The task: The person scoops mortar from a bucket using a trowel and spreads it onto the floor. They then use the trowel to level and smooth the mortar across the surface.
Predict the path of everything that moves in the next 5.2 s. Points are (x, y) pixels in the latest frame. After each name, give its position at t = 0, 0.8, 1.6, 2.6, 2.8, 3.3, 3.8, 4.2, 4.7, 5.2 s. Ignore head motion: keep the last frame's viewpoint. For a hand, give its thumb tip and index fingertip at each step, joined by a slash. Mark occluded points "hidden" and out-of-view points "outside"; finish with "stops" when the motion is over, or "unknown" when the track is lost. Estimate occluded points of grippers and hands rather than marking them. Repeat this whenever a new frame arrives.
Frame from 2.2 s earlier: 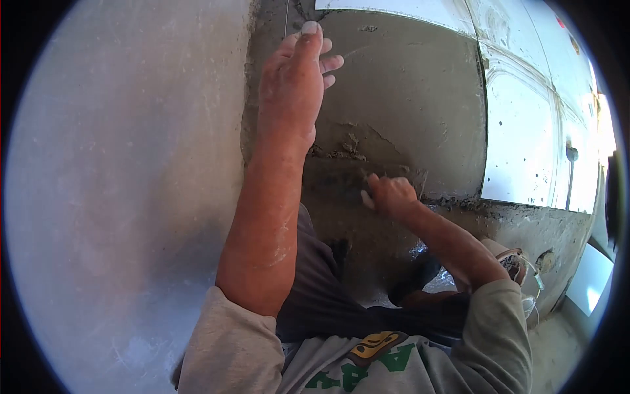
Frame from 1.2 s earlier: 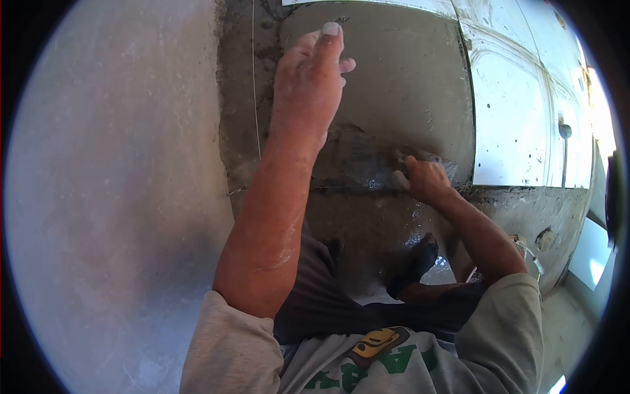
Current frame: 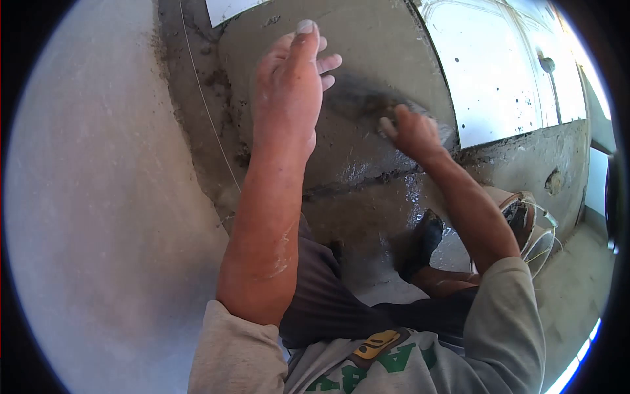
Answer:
rectangular steel trowel: (386, 110) (381, 120) (459, 153) (524, 268) (515, 270) (505, 262) (512, 247) (508, 220) (294, 208) (274, 180)
orange-rimmed mortar bucket: (511, 215) (511, 215) (511, 215) (508, 233) (508, 232) (508, 233) (515, 231) (371, 296) stops
left hand: (308, 25)/(312, 34) (268, 29)/(286, 37) (435, 61)/(416, 52) (494, 225)/(476, 224) (489, 221)/(475, 223) (492, 223)/(478, 225) (499, 203)/(484, 200) (516, 108)/(501, 93) (454, 166)/(434, 120) (420, 143)/(384, 112)
right hand: (380, 125)/(396, 121) (376, 139)/(393, 137) (452, 162)/(462, 154) (515, 272)/(519, 271) (508, 277)/(510, 280) (500, 270)/(502, 273) (518, 268)/(520, 259) (516, 247)/(520, 233) (312, 203)/(320, 201) (296, 185)/(311, 190)

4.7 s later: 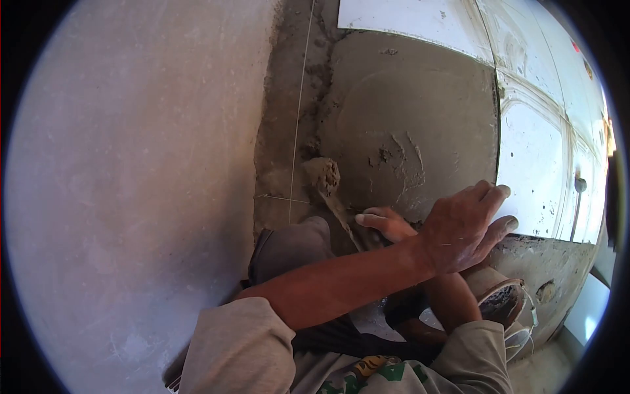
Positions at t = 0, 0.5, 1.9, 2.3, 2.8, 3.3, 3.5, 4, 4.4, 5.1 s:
rectangular steel trowel: (345, 217) (343, 184) (354, 192) (373, 129) (364, 178) (373, 163) (382, 115) (402, 99) (389, 116) (373, 104)
left hand: (504, 226)/(505, 192) (500, 200)/(487, 173) (510, 190)/(491, 167) (510, 193)/(490, 165) (510, 198)/(492, 170) (508, 198)/(492, 161) (509, 202)/(494, 162) (510, 206)/(497, 159) (507, 202)/(494, 156) (480, 195)/(465, 141)
right hand: (365, 219)/(368, 221) (361, 197)/(369, 208) (370, 206)/(382, 196) (373, 146)/(390, 145) (373, 188)/(388, 182) (388, 175)/(398, 165) (387, 126)/(398, 118) (406, 99)/(422, 102) (395, 134)/(412, 131) (374, 97)/(372, 113)

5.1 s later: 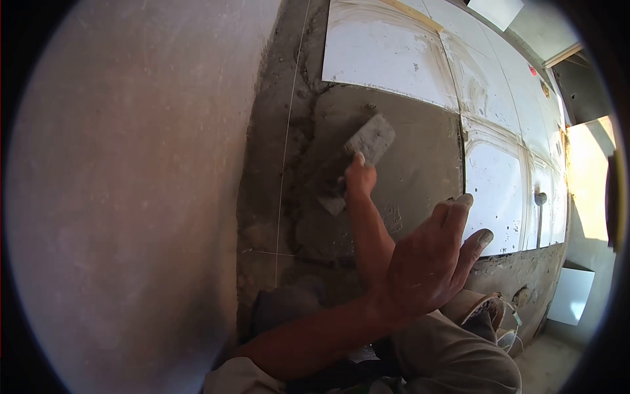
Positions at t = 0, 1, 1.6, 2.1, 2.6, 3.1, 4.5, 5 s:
rectangular steel trowel: (356, 160) (372, 141) (374, 89) (367, 145) (335, 132) (377, 137) (407, 139) (446, 153)
left hand: (480, 241)/(468, 204) (483, 235)/(466, 200) (470, 253)/(449, 214) (478, 255)/(462, 215) (468, 269)/(451, 221) (478, 271)/(465, 227) (496, 258)/(489, 220) (502, 256)/(492, 224)
right hand: (359, 153)/(354, 167) (379, 152)/(385, 141) (368, 98)/(377, 90) (367, 141)/(379, 150) (331, 123)/(342, 133) (375, 131)/(390, 139) (404, 134)/(416, 145) (446, 147)/(453, 157)

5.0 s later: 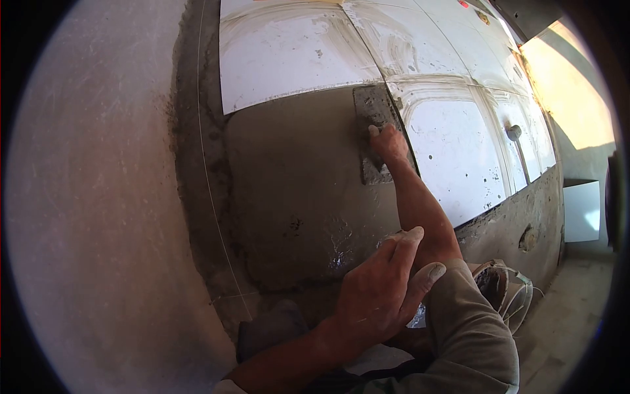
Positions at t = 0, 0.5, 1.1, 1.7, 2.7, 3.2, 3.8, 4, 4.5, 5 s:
rectangular steel trowel: (375, 134) (297, 159) (268, 217) (288, 255) (266, 169) (354, 149) (386, 147) (382, 162) (352, 122) (334, 106)
left hand: (436, 271)/(417, 230) (425, 274)/(404, 225) (399, 289)/(368, 234) (413, 291)/(384, 239) (422, 287)/(397, 234) (423, 283)/(406, 236) (437, 274)/(422, 229) (441, 273)/(424, 230) (417, 270)/(394, 230) (388, 281)/(354, 244)
right hand: (372, 128)/(387, 135) (294, 155)/(313, 159) (269, 219)/(285, 206) (297, 264)/(304, 248) (261, 173)/(282, 168) (353, 144)/(369, 148) (386, 145)/(400, 147) (385, 161)/(399, 158) (375, 120)/(367, 105) (352, 102)/(345, 93)

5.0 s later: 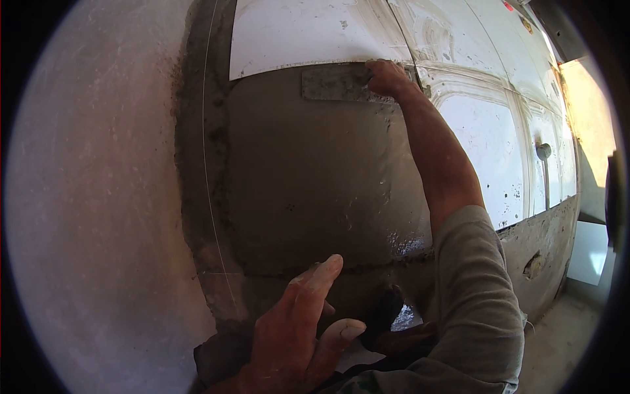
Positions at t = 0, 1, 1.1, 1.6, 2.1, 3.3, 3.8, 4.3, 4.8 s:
rectangular steel trowel: (352, 83) (337, 240) (321, 254) (383, 210) (276, 245) (393, 219) (340, 226) (372, 188) (413, 224)
left hand: (362, 322)/(333, 265) (284, 189)/(284, 169) (284, 186)/(285, 167) (182, 171)/(210, 153) (150, 184)/(180, 164) (356, 167)/(346, 156) (376, 170)/(366, 157) (388, 170)/(376, 162) (431, 190)/(409, 179)
right hand: (373, 81)/(367, 70) (342, 249)/(344, 236) (329, 261)/(331, 248) (398, 223)/(406, 212) (283, 266)/(299, 253) (389, 234)/(403, 232) (328, 241)/(347, 234) (366, 197)/(381, 199) (415, 235)/(423, 238)

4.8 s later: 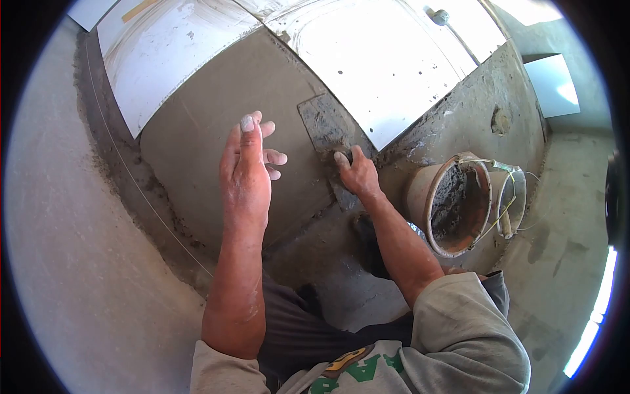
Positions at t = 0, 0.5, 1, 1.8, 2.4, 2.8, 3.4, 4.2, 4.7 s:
rectangular steel trowel: (333, 148) (359, 171) (348, 183) (299, 165) (387, 195) (422, 225) (340, 87) (300, 56) (402, 182)
left hand: (247, 115)/(259, 117) (263, 104)/(276, 107) (243, 95)/(265, 100) (161, 145)/(190, 136) (249, 292)/(263, 282) (326, 330)/(326, 310) (382, 304)/(387, 309) (366, 265)/(376, 266) (369, 275)/(380, 274)
right hand: (338, 155)/(352, 154) (367, 181)/(379, 180) (359, 191)/(374, 190) (286, 160)/(296, 143) (397, 192)/(403, 175) (439, 223)/(435, 201) (339, 70)/(352, 78) (298, 46)/(309, 53) (406, 181)/(415, 187)

